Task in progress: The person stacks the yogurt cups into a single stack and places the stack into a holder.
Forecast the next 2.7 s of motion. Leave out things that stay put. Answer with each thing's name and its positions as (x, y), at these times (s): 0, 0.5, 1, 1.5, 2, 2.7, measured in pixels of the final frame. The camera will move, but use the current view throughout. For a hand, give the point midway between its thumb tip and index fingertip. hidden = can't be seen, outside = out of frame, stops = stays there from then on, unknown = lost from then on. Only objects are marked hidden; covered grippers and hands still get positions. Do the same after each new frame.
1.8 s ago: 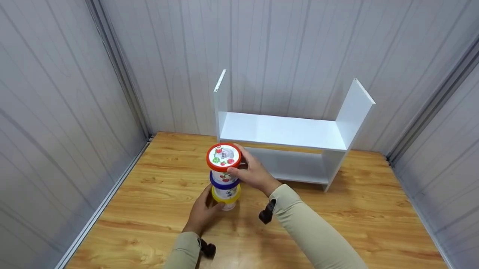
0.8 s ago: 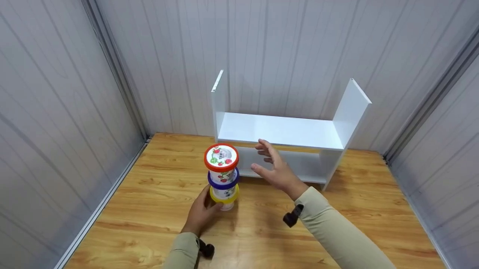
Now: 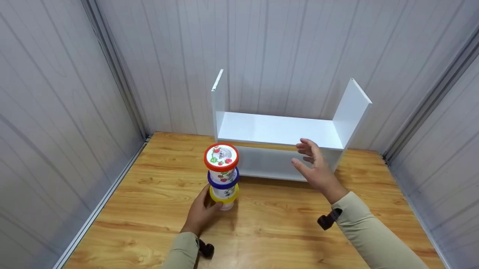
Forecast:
right hand: (293, 149) (321, 146) (344, 144) (352, 141) (345, 137) (341, 135)

